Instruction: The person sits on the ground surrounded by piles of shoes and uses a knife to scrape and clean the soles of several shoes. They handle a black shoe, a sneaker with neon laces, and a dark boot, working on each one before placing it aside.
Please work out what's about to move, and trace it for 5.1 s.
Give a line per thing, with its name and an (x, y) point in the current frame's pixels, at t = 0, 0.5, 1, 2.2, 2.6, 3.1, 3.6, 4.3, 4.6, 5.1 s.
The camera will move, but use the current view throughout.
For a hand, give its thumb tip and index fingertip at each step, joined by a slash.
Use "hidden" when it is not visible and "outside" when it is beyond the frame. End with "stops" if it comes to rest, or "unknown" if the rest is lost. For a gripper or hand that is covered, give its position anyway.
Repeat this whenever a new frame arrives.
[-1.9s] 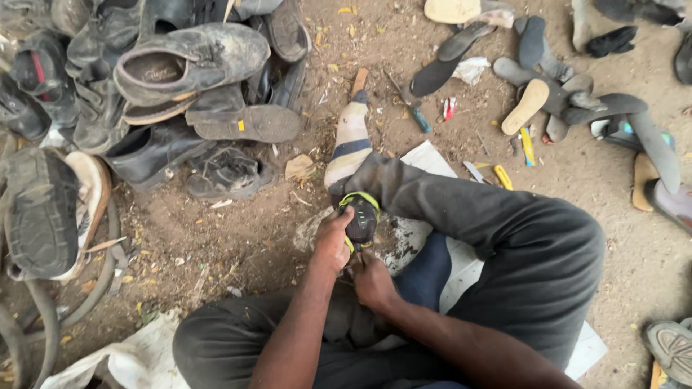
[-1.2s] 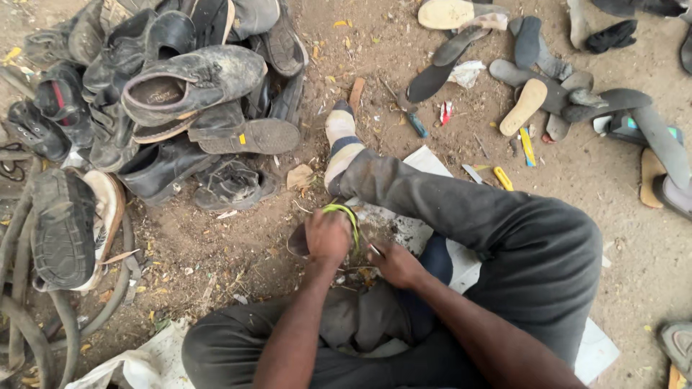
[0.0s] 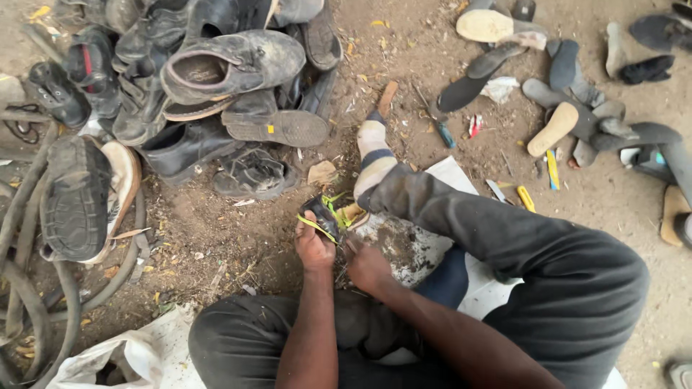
knife: (349, 246) (361, 255) (353, 283) (350, 310) (330, 245) (371, 253) (327, 227) (330, 256) (393, 274) (354, 247)
sneaker with neon laces: (323, 218) (330, 214) (315, 215) (291, 250) (283, 270) (290, 235) (288, 236) (288, 253) (196, 273) (292, 218)
left hand: (306, 209)/(316, 205) (305, 201)/(314, 198) (286, 205)/(293, 199) (302, 260)/(292, 250) (298, 273)/(281, 261) (301, 240)/(272, 228) (322, 232)/(319, 233) (295, 247)/(295, 245) (217, 264)/(217, 262) (292, 224)/(283, 229)
right hand: (352, 264)/(352, 255) (363, 263)/(365, 248) (372, 309)/(373, 299) (355, 334)/(353, 319) (335, 283)/(337, 269) (369, 264)/(371, 246) (339, 247)/(331, 229) (357, 280)/(353, 274) (411, 303)/(399, 280) (366, 268)/(365, 259)

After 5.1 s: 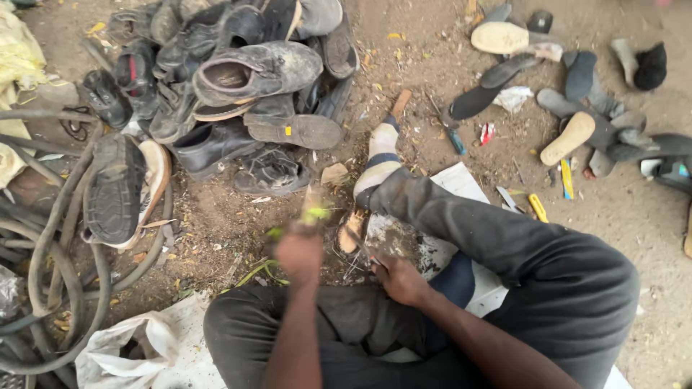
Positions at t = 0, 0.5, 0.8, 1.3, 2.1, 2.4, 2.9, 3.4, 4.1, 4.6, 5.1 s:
knife: (365, 251) (376, 247) (382, 245) (374, 243) (372, 225) (379, 236) (383, 239) (383, 245) (379, 253) (376, 250) (365, 243)
sneaker with neon laces: (307, 218) (545, 62) (665, 65) stops
dusty black shoe: (271, 170) (271, 170) (271, 170) (271, 170) (319, 227) (326, 206) (324, 227) stops
left hand: (307, 225)/(299, 229) (553, 134)/(534, 73) (329, 238)/(317, 234) (108, 386)/(101, 370) (334, 269)/(320, 252) (350, 242)/(324, 218) (364, 232)/(333, 202) (360, 238)/(335, 213) (351, 239)/(335, 218) (348, 236)/(335, 222) (350, 238)/(336, 224)
right hand: (376, 271)/(376, 263) (373, 276)/(370, 259) (383, 258)/(385, 252) (379, 269)/(378, 259) (378, 248)/(378, 236) (389, 259)/(391, 244) (390, 259)/(390, 242) (386, 257)/(387, 255) (388, 266)/(388, 264) (386, 265)/(387, 265) (366, 247)/(367, 245)

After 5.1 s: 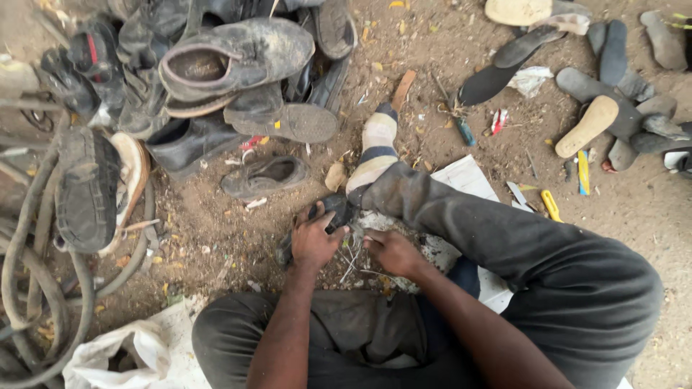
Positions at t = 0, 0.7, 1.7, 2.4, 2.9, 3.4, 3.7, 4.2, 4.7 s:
knife: (363, 236) (363, 240) (341, 257) (370, 274) (369, 249) (354, 239) (364, 226) (353, 222) (362, 232)
dusty black shoe: (320, 225) (319, 222) (324, 222) (328, 214) (320, 209) (329, 203) (333, 211) (333, 207) (341, 200)
left hand: (348, 229)/(333, 213) (347, 217)/(332, 202) (343, 228)/(325, 213) (345, 225)/(322, 210) (318, 200)/(317, 210) (340, 192)/(330, 211) (329, 194)/(325, 205) (332, 198)/(333, 205) (355, 199)/(348, 205)
right hand: (365, 240)/(366, 237) (362, 247)/(363, 244) (341, 270)/(342, 270) (381, 293)/(385, 285) (380, 275)/(381, 262) (370, 270)/(369, 244) (371, 244)/(371, 229) (362, 237)/(363, 222) (380, 243)/(380, 233)

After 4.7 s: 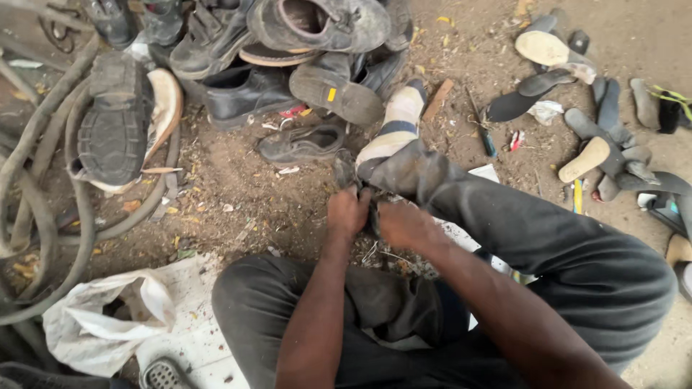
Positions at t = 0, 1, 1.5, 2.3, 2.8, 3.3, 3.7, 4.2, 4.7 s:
knife: (375, 222) (382, 243) (374, 238) (376, 259) (386, 227) (370, 223) (368, 238) (356, 254) (380, 239)
dusty black shoe: (357, 189) (358, 197) (367, 195) (362, 189) (340, 216) (339, 213) (341, 216) (340, 210) (352, 216)
left hand: (368, 191)/(359, 196) (361, 197)/(352, 199) (373, 187)/(364, 191) (416, 205)/(395, 217) (393, 206)/(370, 190) (372, 199)/(352, 186) (363, 194)/(352, 191) (340, 181)/(328, 188) (342, 169)/(327, 189)
right hand: (391, 234)/(390, 226) (387, 274)/(390, 259) (379, 271)/(377, 252) (372, 264)/(374, 253) (388, 237)/(386, 221) (377, 249)/(377, 243) (374, 259)/(374, 252) (363, 276)/(365, 268) (381, 254)/(384, 254)

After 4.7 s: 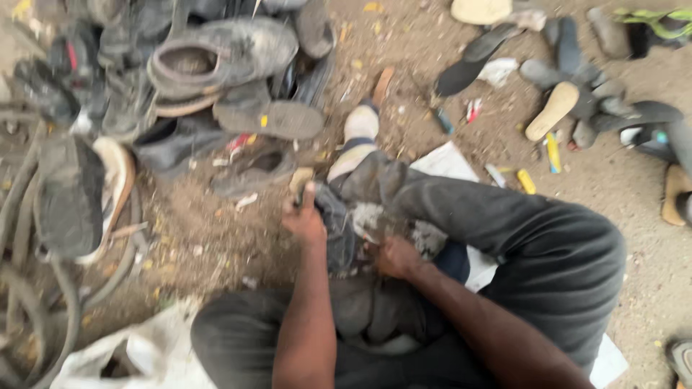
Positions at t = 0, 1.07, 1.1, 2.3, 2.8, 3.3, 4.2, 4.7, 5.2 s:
knife: (368, 238) (362, 282) (360, 283) (345, 239) (337, 201) (405, 181) (373, 192) (371, 204) (354, 202)
dusty black shoe: (329, 224) (331, 221) (329, 222) (274, 249) (283, 255) (326, 165) (580, 43) stops
dark shoe sole: hidden hidden hidden (334, 227) (334, 227) (334, 227) outside hidden hidden
small dusty gray shoe: (254, 171) (254, 171) (254, 171) (254, 171) (254, 171) (254, 171) (254, 171) (246, 171) (297, 212)
left hand: (306, 181)/(298, 203) (346, 218)/(305, 205) (344, 218)/(305, 207) (287, 249)/(258, 229) (280, 257)/(261, 237) (344, 201)/(344, 192) outside (292, 159)/(281, 164) (317, 234)/(300, 239)
right hand: (370, 252)/(375, 251) (360, 296)/(361, 280) (360, 297)/(360, 281) (360, 263)/(356, 224) (360, 237)/(366, 228) (390, 216)/(389, 204) (365, 223)/(365, 218) (370, 233)/(371, 228) (356, 234)/(355, 225)

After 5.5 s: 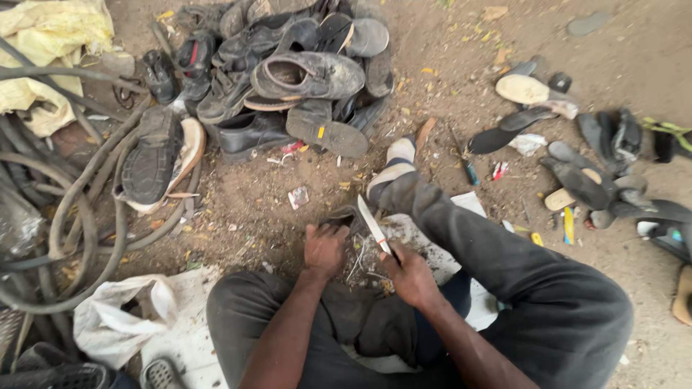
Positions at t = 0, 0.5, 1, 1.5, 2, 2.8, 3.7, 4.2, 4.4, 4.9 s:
knife: (375, 229) (368, 248) (357, 253) (356, 274) (375, 293) (371, 292) (375, 277) (391, 252) (393, 254) (361, 269)
small dusty gray shoe: (342, 225) (353, 225) (344, 231) (344, 235) (363, 245) (378, 245) (384, 241) (354, 235) (349, 235) (348, 223)
left hand: (342, 238)/(345, 233) (348, 251)/(348, 246) (344, 250)/(340, 253) (339, 247)/(335, 241) (368, 259)/(367, 254) (383, 272)/(388, 251) (388, 259)/(390, 252) (373, 233)/(370, 230) (376, 227)/(371, 223) (345, 233)/(351, 220)
right hand: (386, 257)/(387, 252) (379, 268)/(379, 253) (370, 282)/(370, 262) (355, 283)/(355, 280) (369, 302)/(368, 297) (365, 283)/(361, 291) (369, 276)/(371, 277) (393, 263)/(395, 257) (391, 261)/(390, 247) (366, 288)/(367, 273)

